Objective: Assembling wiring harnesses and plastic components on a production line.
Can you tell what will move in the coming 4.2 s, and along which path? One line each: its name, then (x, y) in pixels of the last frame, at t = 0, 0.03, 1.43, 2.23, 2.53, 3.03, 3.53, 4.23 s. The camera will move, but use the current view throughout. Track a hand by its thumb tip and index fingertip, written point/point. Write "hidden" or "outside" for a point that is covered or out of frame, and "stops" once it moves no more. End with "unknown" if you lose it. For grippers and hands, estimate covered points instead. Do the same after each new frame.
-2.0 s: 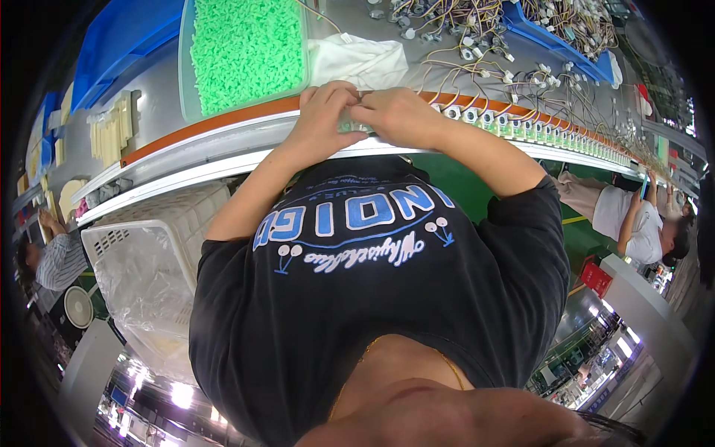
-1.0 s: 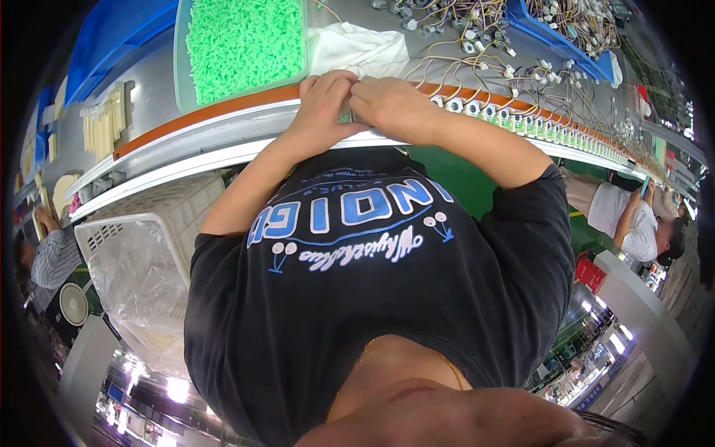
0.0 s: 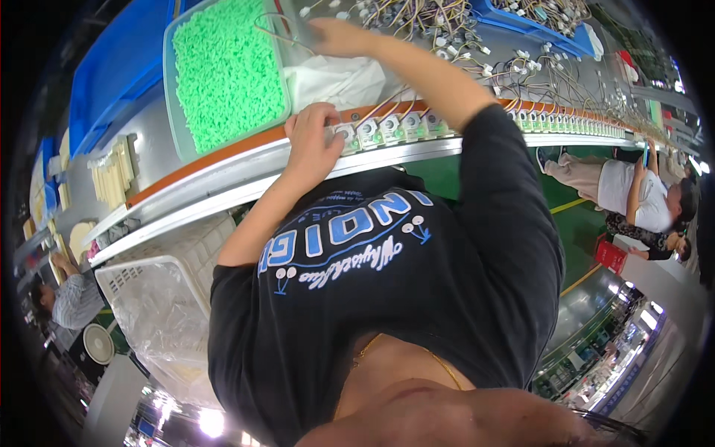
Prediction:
small round motor with wire harness: hidden hidden (366, 19) (331, 64) (332, 94) (321, 116) (324, 120) (327, 124)
left hand: (334, 137)/(331, 118) (334, 135)/(332, 114) (351, 16)/(357, 12) (336, 53)/(329, 50) (344, 102)/(331, 81) (326, 150)/(318, 97) (330, 160)/(318, 112) (321, 128)/(322, 107)
right hand: (323, 47)/(315, 33) (307, 49)/(302, 35) outside (333, 66)/(332, 64) (347, 79)/(351, 76) (324, 116)/(323, 107) (333, 139)/(318, 128) (382, 56)/(374, 42)

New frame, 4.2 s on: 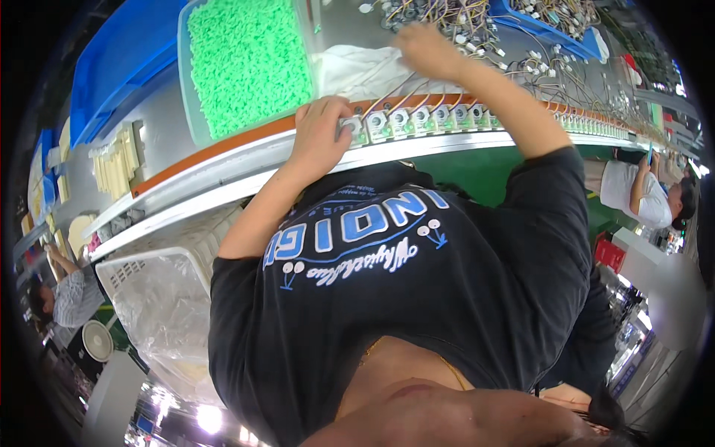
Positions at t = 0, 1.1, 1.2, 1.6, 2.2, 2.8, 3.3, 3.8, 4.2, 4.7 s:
small round motor with wire harness: (377, 120) (388, 123) (408, 119) (477, 116) (515, 120) (569, 128) (574, 133) stops
small round motor with wire harness: (351, 125) (378, 124) (400, 121) (473, 119) (512, 121) (567, 129) stops
row of cream housings with green inserts: (441, 121) (477, 126) (492, 126) (535, 130) (556, 130) (590, 136) stops
wire harness with white connector: hidden hidden hidden hidden (457, 46) (457, 46) (457, 46) (457, 46) (511, 38) (521, 55)
left hand: (344, 128)/(348, 110) (358, 117)/(350, 123) (379, 116)/(364, 117) (448, 114)/(426, 113) (485, 115)/(465, 111) (549, 123)/(528, 118) (567, 134)/(546, 129) (565, 134)/(546, 131) (559, 133)/(540, 129) (556, 130)/(552, 120)
right hand: (401, 64)/(395, 50) (404, 130)/(409, 99) (422, 127)/(428, 96) (482, 122)/(487, 102) (518, 123)/(523, 111) (566, 129)/(567, 119) (560, 111)/(551, 105) (553, 104)/(556, 104) (539, 71)/(534, 68) (539, 73)/(534, 65)

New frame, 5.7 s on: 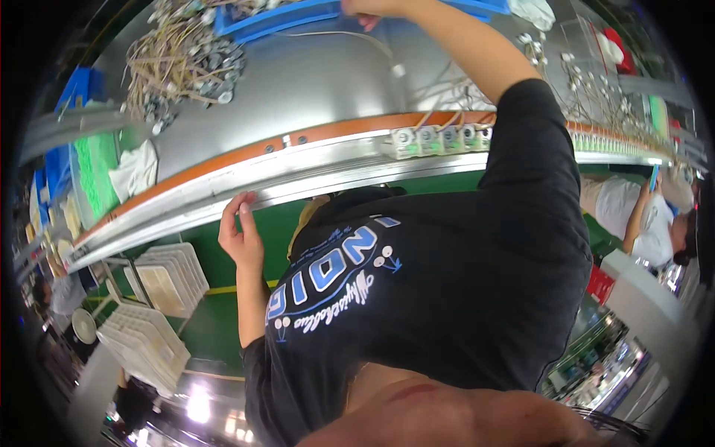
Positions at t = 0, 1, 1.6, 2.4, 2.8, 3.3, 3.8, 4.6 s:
wire harness with white connector: (341, 32) (302, 45) (166, 133) hidden hidden hidden hidden hidden
left hand: (245, 202)/(247, 192) (196, 245)/(197, 238) (150, 431)/(98, 372) (147, 437)/(115, 432) (135, 347)/(119, 326) (173, 325)/(165, 320) (184, 328)/(178, 326) (162, 361)/(157, 364)
right hand: (357, 24)/(360, 17) (244, 33)/(249, 30) (163, 100)/(145, 99) (151, 83)/(149, 85) (170, 8)/outside (134, 229)/(124, 232) (147, 273)/(138, 277) (154, 302)/(152, 300)

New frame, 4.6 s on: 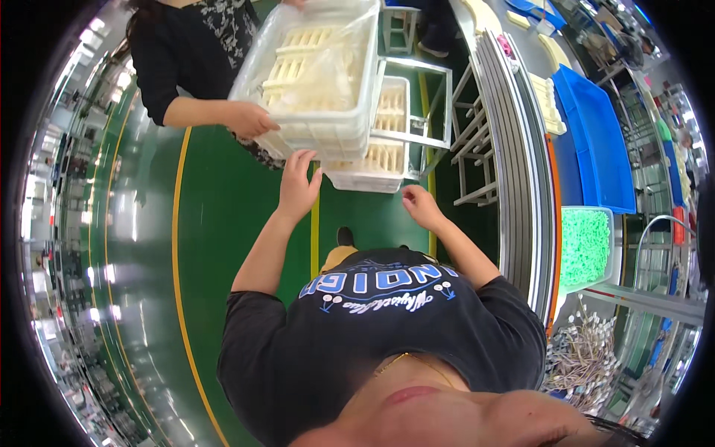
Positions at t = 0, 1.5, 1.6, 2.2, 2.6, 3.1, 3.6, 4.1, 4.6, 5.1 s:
white plastic crate of cream parts: (313, 73) (327, 77) (328, 76) (373, 68) (383, 74) (391, 74) (394, 80) stops
clear plastic liner: (330, 78) (332, 87) (334, 86) (400, 81) (404, 95) (408, 92) (392, 121) (391, 129) stops
left hand: (318, 170)/(315, 153) (260, 73)/(261, 70) (259, 71)/(261, 68) (306, 45)/(306, 45) (318, 61)/(309, 61) (345, 126)/(357, 118) (315, 133)/(324, 124) (283, 91)/(279, 90) (467, 43)/(473, 17) (531, 87)/(526, 63)
right hand: (405, 196)/(405, 190) (382, 93)/(390, 88) (385, 89)/(392, 86) (448, 91)/(450, 86) (460, 97)/(469, 81) (488, 97)/(485, 94) (473, 160)/(470, 148) (467, 131)/(484, 119) (498, 163)/(507, 148) (542, 229)/(550, 225)

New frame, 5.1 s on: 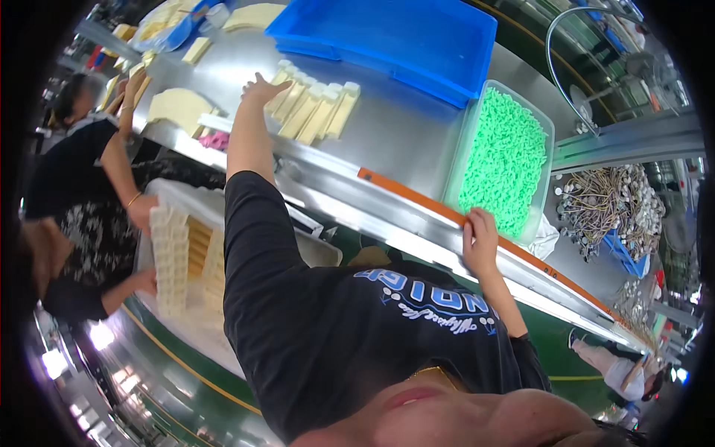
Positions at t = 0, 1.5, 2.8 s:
bunch of long cream plastic housings: (313, 106) (384, 144) (408, 146)
long cream plastic housing: hidden (406, 155) (468, 187)
left hand: (291, 85)/(258, 71) (410, 135)/(420, 123) (478, 160)/(482, 175)
right hand: (468, 224)/(470, 213) (531, 225)/(530, 218) (488, 184)/(486, 184)

